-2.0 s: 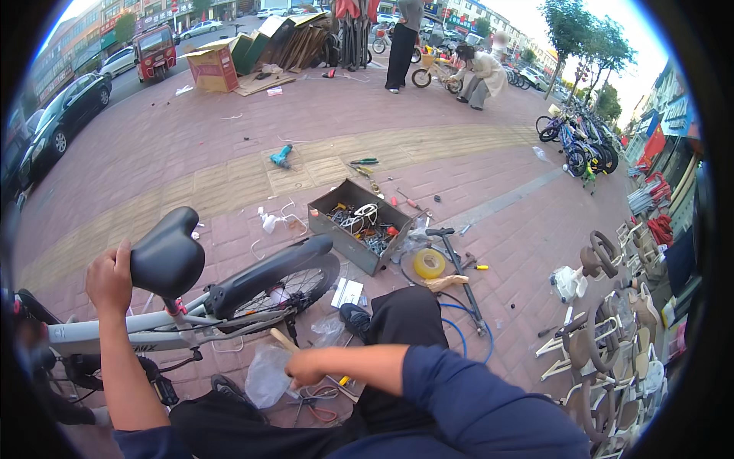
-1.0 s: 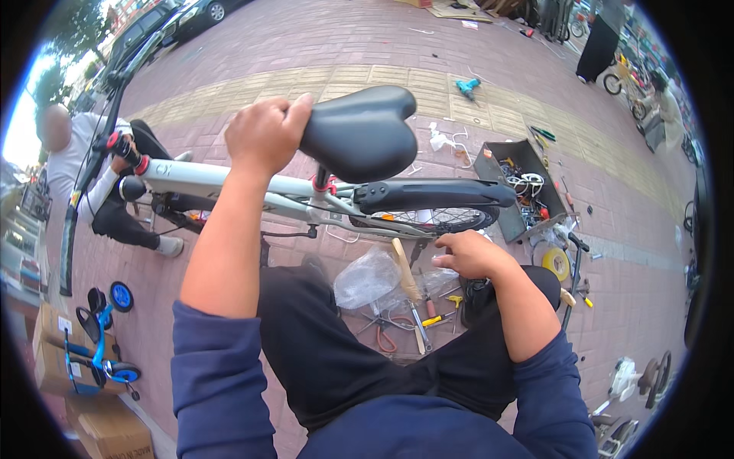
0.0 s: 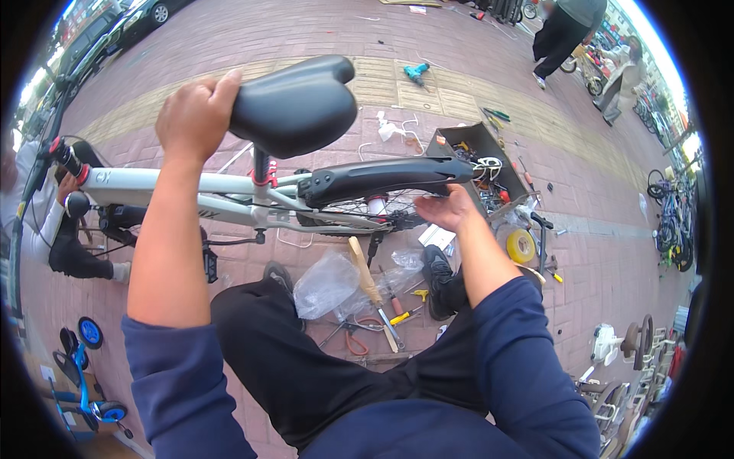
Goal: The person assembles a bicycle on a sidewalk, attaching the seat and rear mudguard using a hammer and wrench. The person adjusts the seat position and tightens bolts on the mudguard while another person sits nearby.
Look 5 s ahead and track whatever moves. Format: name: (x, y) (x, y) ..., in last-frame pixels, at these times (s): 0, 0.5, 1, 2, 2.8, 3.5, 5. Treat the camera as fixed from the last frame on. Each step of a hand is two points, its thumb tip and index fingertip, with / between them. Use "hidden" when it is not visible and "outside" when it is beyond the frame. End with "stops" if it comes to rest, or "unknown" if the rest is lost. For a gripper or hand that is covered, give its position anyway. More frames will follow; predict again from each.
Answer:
silver bicycle with black saddle: (255, 197) (257, 196) (239, 197) (248, 203) (244, 208) stops
yellow tire inflator wand with blue hose: hidden hidden hidden (496, 318) (484, 253) (487, 280) (359, 251)
left hand: (234, 73)/(222, 96) (211, 90)/(213, 84) (158, 114)/(171, 92) (184, 109)/(177, 97) (483, 257)/(483, 254) (452, 253)/(441, 213) (321, 241)/(316, 227)
right hand: (445, 177)/(430, 186) (436, 182)/(432, 195) (507, 322)/(505, 334) (506, 311)/(507, 314) (543, 306)/(534, 314) (527, 360)/(527, 363) (449, 339)/(445, 350)

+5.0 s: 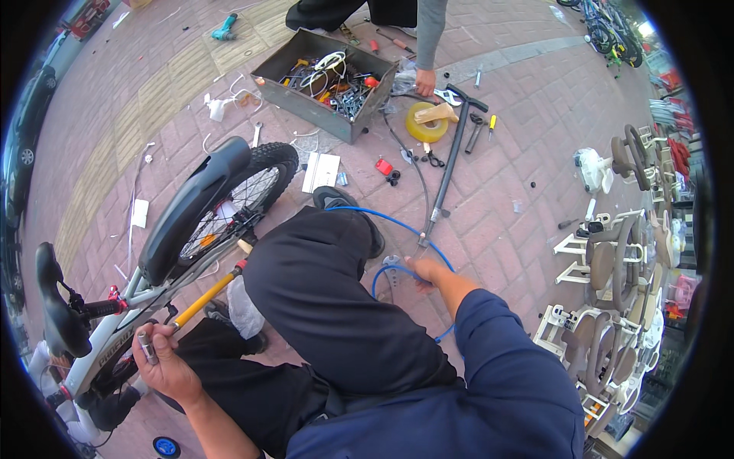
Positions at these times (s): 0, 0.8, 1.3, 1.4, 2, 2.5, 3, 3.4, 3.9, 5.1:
silver bicycle with black saddle: (128, 316) (128, 316) (128, 316) (128, 316) (137, 317) (143, 313) (136, 337) (131, 376) (146, 419) (146, 406)
yellow tire inflator wand with blue hose: (197, 305) (197, 325) (187, 366) (175, 384) (84, 225) (83, 235) (60, 314) (45, 326) (47, 271) (124, 275)
left hand: (156, 334)/(150, 321) (176, 318)/(158, 303) (147, 387)/(133, 375) (140, 425)/(118, 416) unknown
right hand: (405, 264)/(410, 274) (529, 232)/(526, 235) (222, 346)/(213, 327) (210, 354)/(214, 342) (90, 253)/(112, 255) (87, 261)/(110, 253) (75, 338)/(88, 323) (57, 344)/(71, 340) (57, 289)/(74, 277) (130, 289)/(142, 281)

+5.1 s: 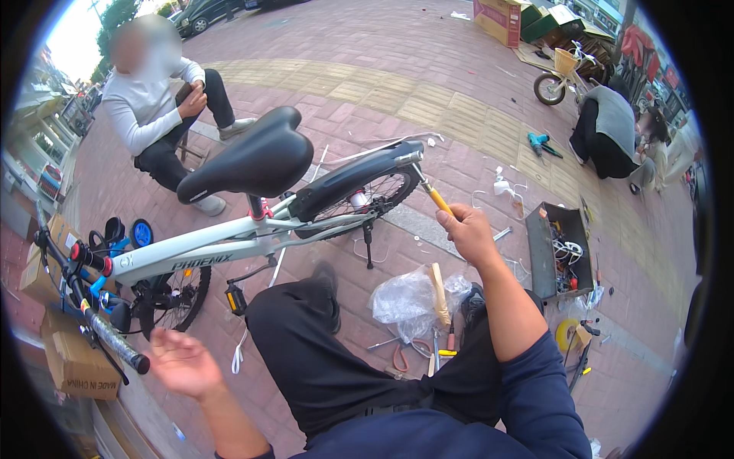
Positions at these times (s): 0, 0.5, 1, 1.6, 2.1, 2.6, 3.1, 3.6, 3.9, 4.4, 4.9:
yellow tire inflator wand with blue hose: (440, 202) (472, 186) (465, 201) (455, 210) (452, 210) (448, 211) (446, 210) (436, 213) (437, 211) (438, 193) (439, 244)
left hand: (148, 346)/(158, 324) (391, 202)/(395, 197) (390, 183)/(390, 181) (392, 178)/(390, 178) (390, 180)/(391, 180) (390, 182)/(393, 182) (392, 180)/(392, 180) (389, 180)/(389, 180) (395, 184)/(396, 182) (396, 169)/(420, 165) (409, 200)/(414, 195)
right hand: (437, 214)/(440, 221) (446, 185)/(456, 204) (443, 203)/(447, 223) (434, 215)/(441, 231) (431, 215)/(440, 234) (428, 216)/(435, 232) (426, 215)/(431, 232) (419, 216)/(423, 233) (421, 213)/(427, 227) (443, 202)/(435, 220) (438, 218)/(436, 224)

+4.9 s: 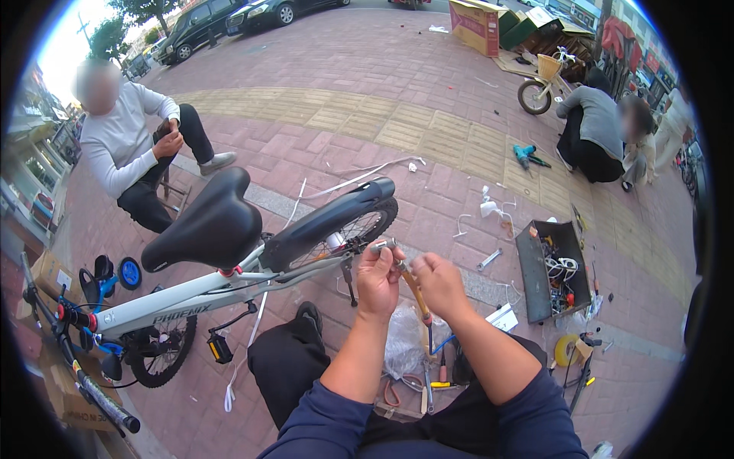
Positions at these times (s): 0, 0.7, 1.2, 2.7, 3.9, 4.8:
yellow tire inflator wand with blue hose: (415, 291) (405, 321) (410, 320) (389, 267) (385, 281) (384, 288)
left hand: (380, 248)/(385, 242) (357, 275)/(373, 272) (363, 276)/(385, 268) (365, 225)/(367, 222) (363, 226)/(371, 227) (361, 225)/(368, 228)
right hand: (413, 263)/(413, 267) (389, 284)/(385, 276) (399, 293)/(390, 287) (407, 280)/(406, 280) (378, 212)/(376, 205) (378, 208)/(376, 201)

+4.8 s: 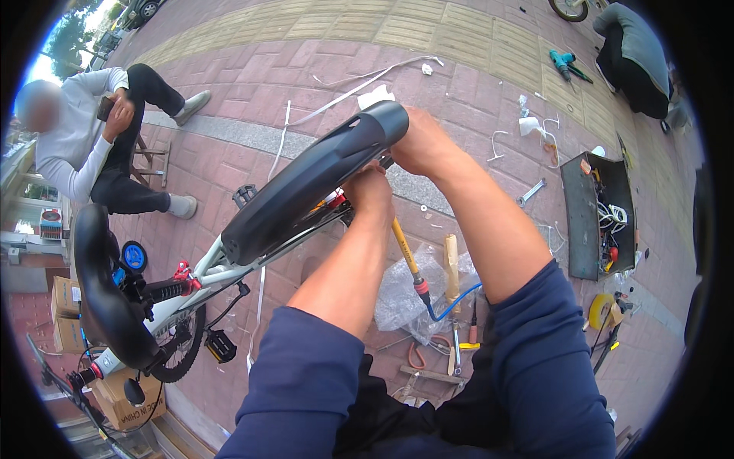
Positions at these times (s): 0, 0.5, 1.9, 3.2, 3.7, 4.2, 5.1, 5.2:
yellow tire inflator wand with blue hose: (404, 247) (404, 244) (353, 320) (430, 207) (436, 238) (432, 236) (442, 239) (444, 245)
left hand: (365, 160)/(375, 164) (368, 164)/(375, 167) (339, 240)/(340, 240) (370, 152)/(378, 153) (370, 154)/(379, 154) (369, 153)/(376, 155) (383, 154)/(393, 159) (393, 156)/(405, 162)
right hand: (386, 141)/(380, 131) (384, 142)/(378, 132) (389, 186)/(381, 197) (397, 268)/(415, 251) (404, 240)/(408, 228) (421, 185)/(427, 167) (403, 181)/(399, 171) (403, 190)/(400, 181)

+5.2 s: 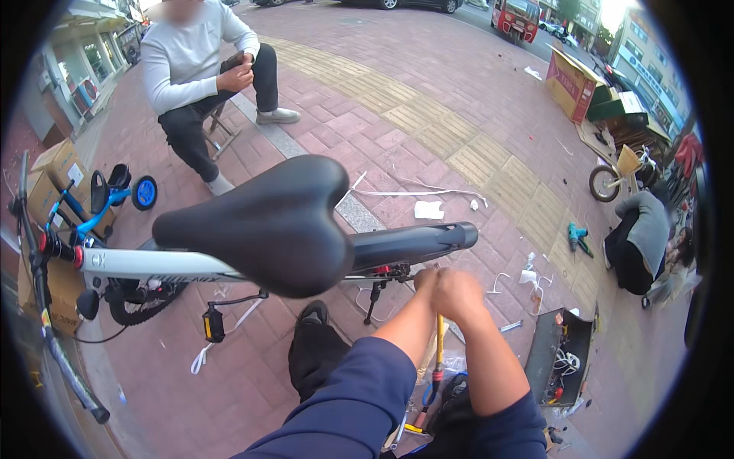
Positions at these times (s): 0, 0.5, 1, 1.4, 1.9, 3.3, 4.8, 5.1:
silver bicycle with black saddle: (241, 269) (241, 269) (238, 268) (250, 259) (258, 252) stops
yellow tire inflator wand with blue hose: (440, 330) (449, 338) (529, 364) hidden hidden hidden hidden hidden
left hand: (429, 255)/(432, 263) (443, 268)/(459, 281) (197, 164)/(193, 149) (249, 160)/(225, 195) (261, 150)/(232, 182) stops
right hand: (440, 279)/(437, 273) (428, 365)/(436, 364) (528, 387)/(533, 383) (492, 330)/(492, 326) (430, 246)/(430, 245) (429, 234)/(435, 235) stops

